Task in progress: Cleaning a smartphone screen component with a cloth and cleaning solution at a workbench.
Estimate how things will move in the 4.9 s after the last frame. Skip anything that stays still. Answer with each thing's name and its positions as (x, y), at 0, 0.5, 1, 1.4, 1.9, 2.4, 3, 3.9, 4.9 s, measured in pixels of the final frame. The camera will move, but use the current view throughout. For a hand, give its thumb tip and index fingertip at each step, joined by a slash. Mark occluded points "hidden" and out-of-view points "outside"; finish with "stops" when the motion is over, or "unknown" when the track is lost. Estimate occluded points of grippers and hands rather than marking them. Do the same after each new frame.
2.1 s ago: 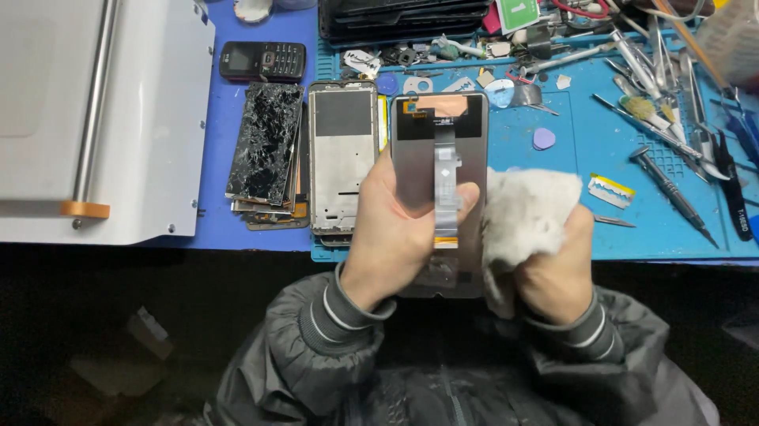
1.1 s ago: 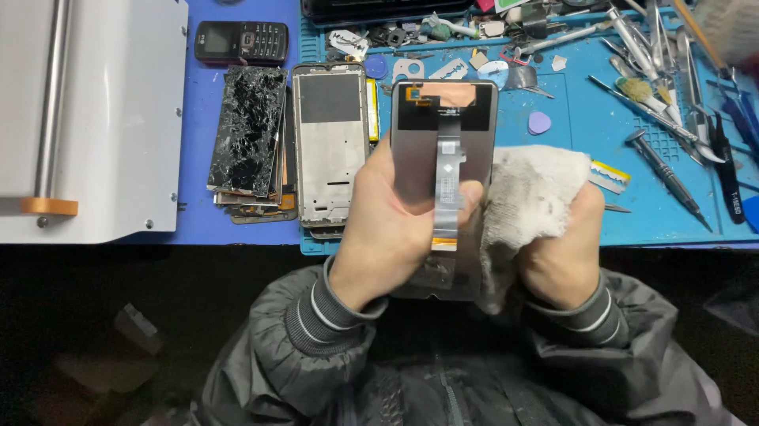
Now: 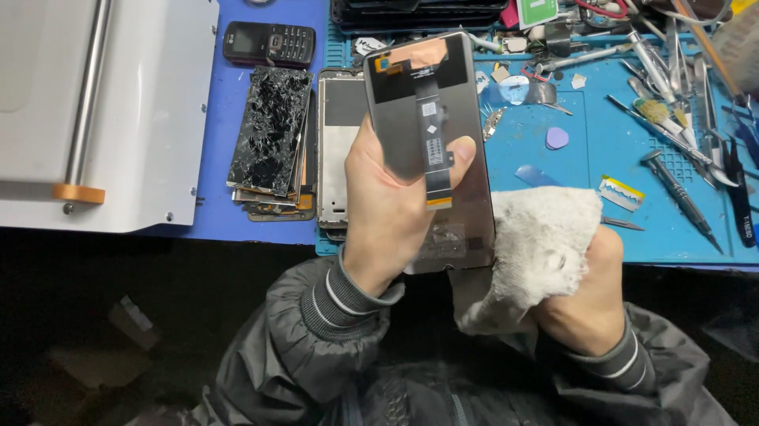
smartphone screen panel with flex cable: (432, 151) (402, 144) (415, 153) (456, 161) (469, 162) (448, 155) (443, 164) (451, 170) (460, 161)
white cleaning cloth: (536, 251) (503, 277) (528, 230) (521, 213) (519, 223) (511, 206) (548, 193) (545, 221) (502, 237)
left hand: (464, 151)/(441, 119) (431, 127)/(389, 72) (451, 149)/(415, 110) (488, 181)/(455, 122) (476, 171)/(466, 122) (462, 163)/(448, 119) (455, 154)/(448, 127) (456, 156)/(449, 120) (470, 170)/(445, 113)
right hand: (509, 246)/(523, 200) (478, 299)/(477, 251) (519, 238)/(517, 197) (507, 222)/(505, 179) (512, 214)/(510, 179) (500, 232)/(497, 179) (598, 172)/(589, 154) (548, 220)/(531, 186) (495, 227)/(501, 206)

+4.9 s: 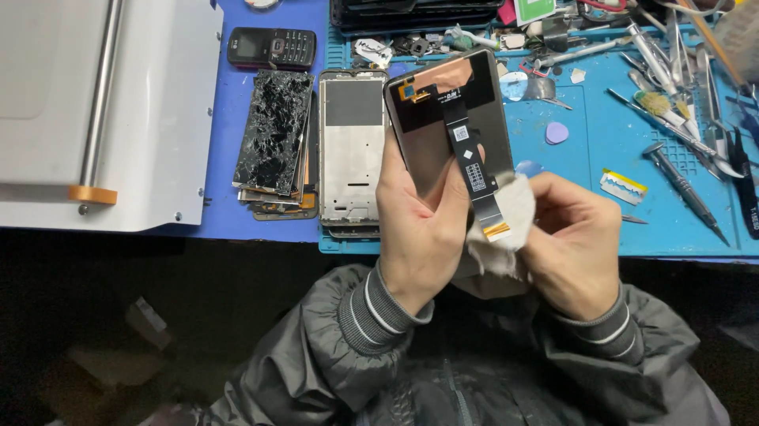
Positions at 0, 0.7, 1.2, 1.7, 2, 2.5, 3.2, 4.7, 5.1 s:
smartphone screen panel with flex cable: (459, 154) (466, 161) (465, 159) (432, 156) (437, 159) (441, 147) (436, 156) (404, 278) (390, 273)
white cleaning cloth: (504, 231) (511, 245) (510, 235) (512, 248) (515, 240) (495, 236) (566, 267) (626, 281) (625, 289)
silver metal tweezers: (633, 219) (633, 219) (633, 219) (633, 219) (633, 219) (633, 219) (633, 219) (564, 187) (557, 194)
left hand: (469, 162)/(443, 106) (474, 169)/(458, 122) (473, 176)/(452, 126) (435, 151)/(418, 107) (437, 150)/(425, 109) (447, 154)/(428, 109) (425, 158)/(408, 111) (405, 271)/(404, 203) (387, 266)/(390, 194)
right hand: (497, 221)/(503, 200) (511, 212)/(501, 187) (514, 219)/(499, 188) (513, 270)/(498, 207) (514, 260)/(500, 200) (497, 240)/(495, 210) (583, 220)/(566, 211) (575, 210)/(582, 193) (572, 212)/(574, 183)

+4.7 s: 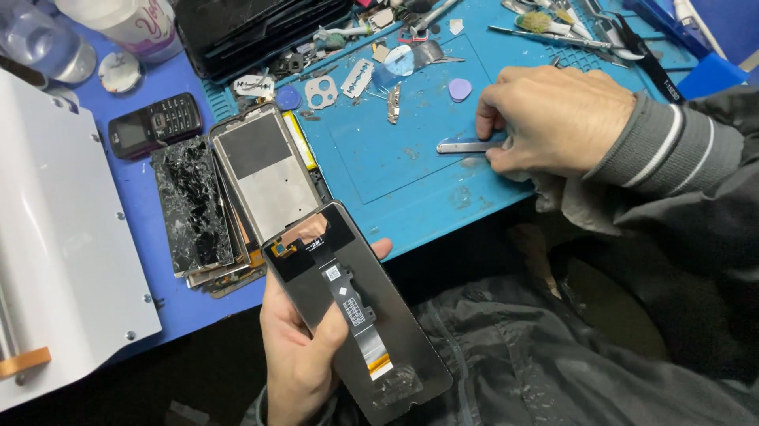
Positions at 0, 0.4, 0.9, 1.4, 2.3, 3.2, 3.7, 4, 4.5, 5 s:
smartphone screen panel with flex cable: (356, 312) (342, 312) (340, 319) (340, 325) (397, 158) (604, 133) (572, 143) (524, 139) (429, 197) (429, 197)
white cleaning cloth: (575, 201) (578, 209) (604, 99) (574, 115) (627, 95) (624, 195) (617, 129) (596, 165) (559, 228) (518, 296)
silver metal tweezers: (472, 147) (473, 152) (452, 141) (446, 141) (540, 56) stops
left hand: (350, 308)/(326, 235) (335, 309)/(309, 232) (332, 311)/(305, 235) (336, 324)/(317, 241) (384, 196)/(338, 161) (452, 233)/(454, 226) (454, 237)/(457, 223) (457, 256)/(463, 247) (417, 298)/(416, 298) (475, 349)/(409, 241)
right hand: (502, 155)/(501, 135) (500, 158)/(490, 128) (479, 138)/(491, 131) (476, 145)/(474, 127) (590, 32)/outside (564, 88)/(558, 96) (576, 76)/(553, 72) (493, 109)/(469, 104) (410, 156)/(401, 139) (560, 316)/(515, 265)

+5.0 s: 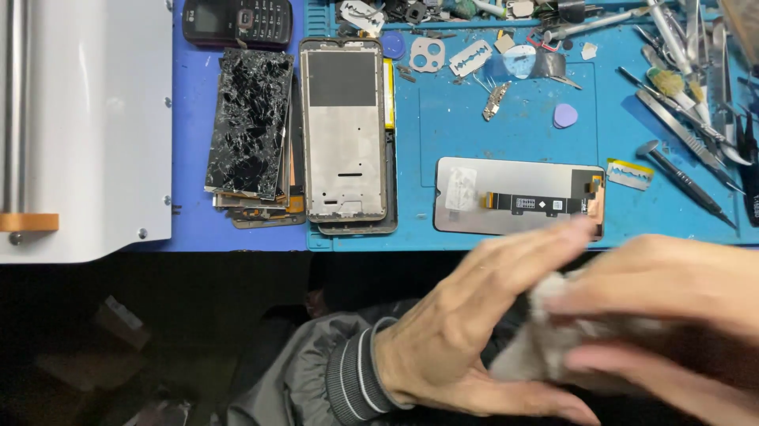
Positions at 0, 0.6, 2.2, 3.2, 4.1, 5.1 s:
white cleaning cloth: (563, 337) (385, 337) (226, 372) outside (227, 343) (399, 363)
left hand: (555, 376)/(551, 245) (387, 331)/(319, 358) (195, 388)/(216, 339) outside (173, 365)/(208, 330) (356, 371)/(369, 312)
right hand: (594, 372)/(581, 309) (440, 350)/(421, 279) unknown

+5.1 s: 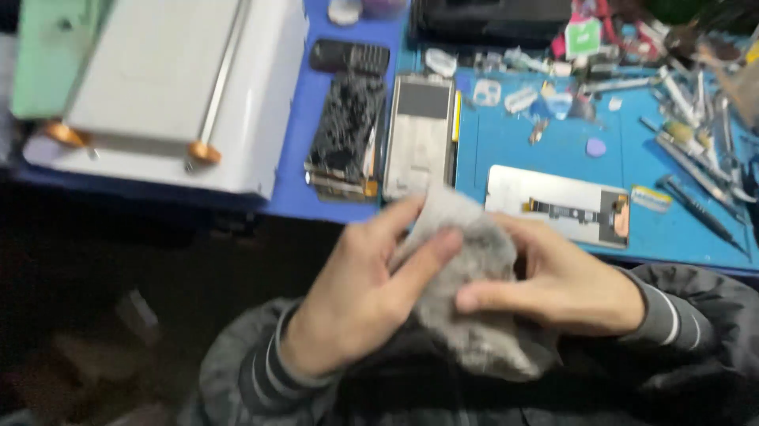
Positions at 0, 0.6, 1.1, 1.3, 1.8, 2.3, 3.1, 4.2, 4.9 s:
white cleaning cloth: (472, 278) (568, 290) (613, 316) (613, 334) (603, 243) (584, 249) (559, 241) (544, 235) (550, 237)
left hand: (452, 255)/(459, 224) (549, 255)/(557, 245) (590, 322)/(590, 295) (565, 337)/(587, 311) (528, 250)/(538, 228) (531, 247)/(539, 228) (527, 253)/(542, 235) (526, 256)/(538, 242) (528, 258)/(539, 245)
right hand: (471, 306)/(443, 253) (571, 309)/(563, 276) (622, 310)/(594, 271) (610, 351)/(560, 313) (605, 266)/(602, 240) (589, 264)/(578, 257) (574, 260)/(559, 237) (563, 258)/(547, 240) (570, 260)/(557, 243)

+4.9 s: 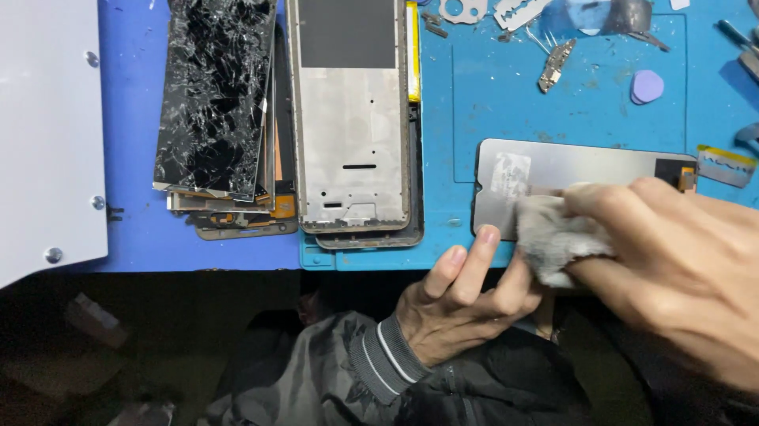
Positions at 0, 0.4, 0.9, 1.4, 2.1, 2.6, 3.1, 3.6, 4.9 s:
smartphone screen panel with flex cable: (581, 175) (580, 164) (578, 158) (575, 162) (566, 167) (542, 166) (498, 175) (483, 193) (501, 203)
white cleaning cloth: (557, 237) (523, 213) (507, 205) (514, 207) (524, 216) (525, 210) (517, 197) (509, 192) (540, 209)
right hand: (587, 277)/(567, 249) (577, 261)/(565, 237) (558, 253)/(556, 238) (563, 252)/(556, 235) (558, 245)/(551, 232) (559, 233)/(549, 225) (559, 222)/(546, 213) (560, 224)/(563, 223) (569, 243)/(545, 214)

